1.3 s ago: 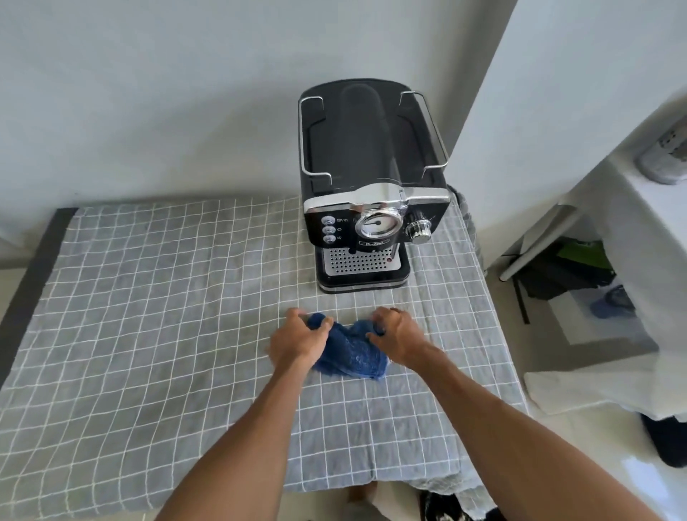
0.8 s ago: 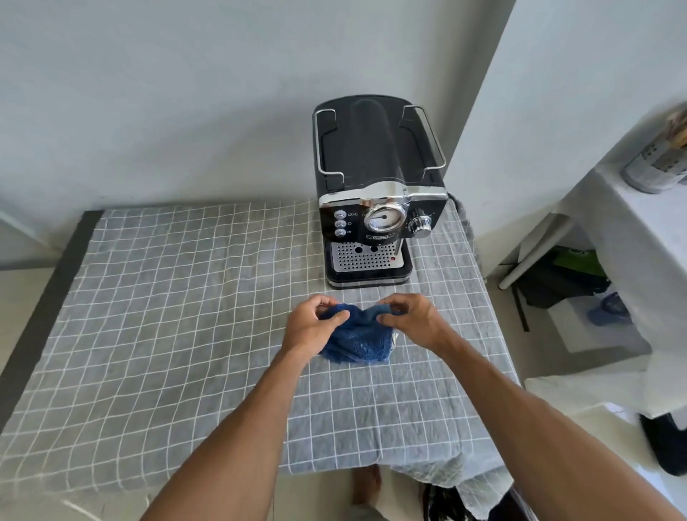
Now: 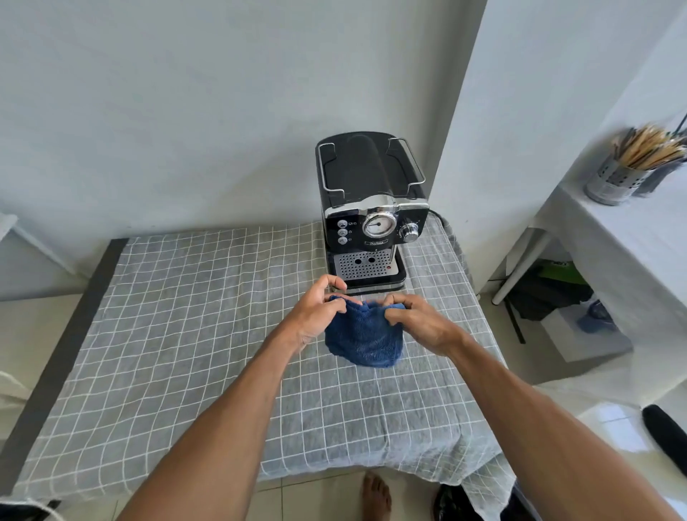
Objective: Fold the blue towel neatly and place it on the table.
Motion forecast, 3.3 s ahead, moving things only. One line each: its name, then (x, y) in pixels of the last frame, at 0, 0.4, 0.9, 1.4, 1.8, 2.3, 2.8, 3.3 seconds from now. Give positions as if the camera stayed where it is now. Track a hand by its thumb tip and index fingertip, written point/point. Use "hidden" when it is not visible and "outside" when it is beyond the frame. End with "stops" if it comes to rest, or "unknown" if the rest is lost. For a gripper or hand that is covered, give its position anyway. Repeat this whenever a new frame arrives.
blue towel: (364, 334) (363, 318) (356, 298) (342, 306) (346, 310) (362, 302) (369, 284) (382, 342)
left hand: (337, 310)/(345, 293) (341, 298)/(350, 280) (325, 290)/(328, 275) (326, 284)/(332, 267) (325, 288)/(340, 269) (338, 291)/(335, 280) (345, 279)/(344, 269) (368, 371)/(361, 349)
right hand: (385, 323)/(389, 323) (382, 317)/(383, 313) (381, 293)/(379, 289) (364, 315)/(361, 310) (370, 296)/(366, 286) (389, 296)/(385, 284) (400, 279)/(395, 272) (417, 367)/(415, 367)

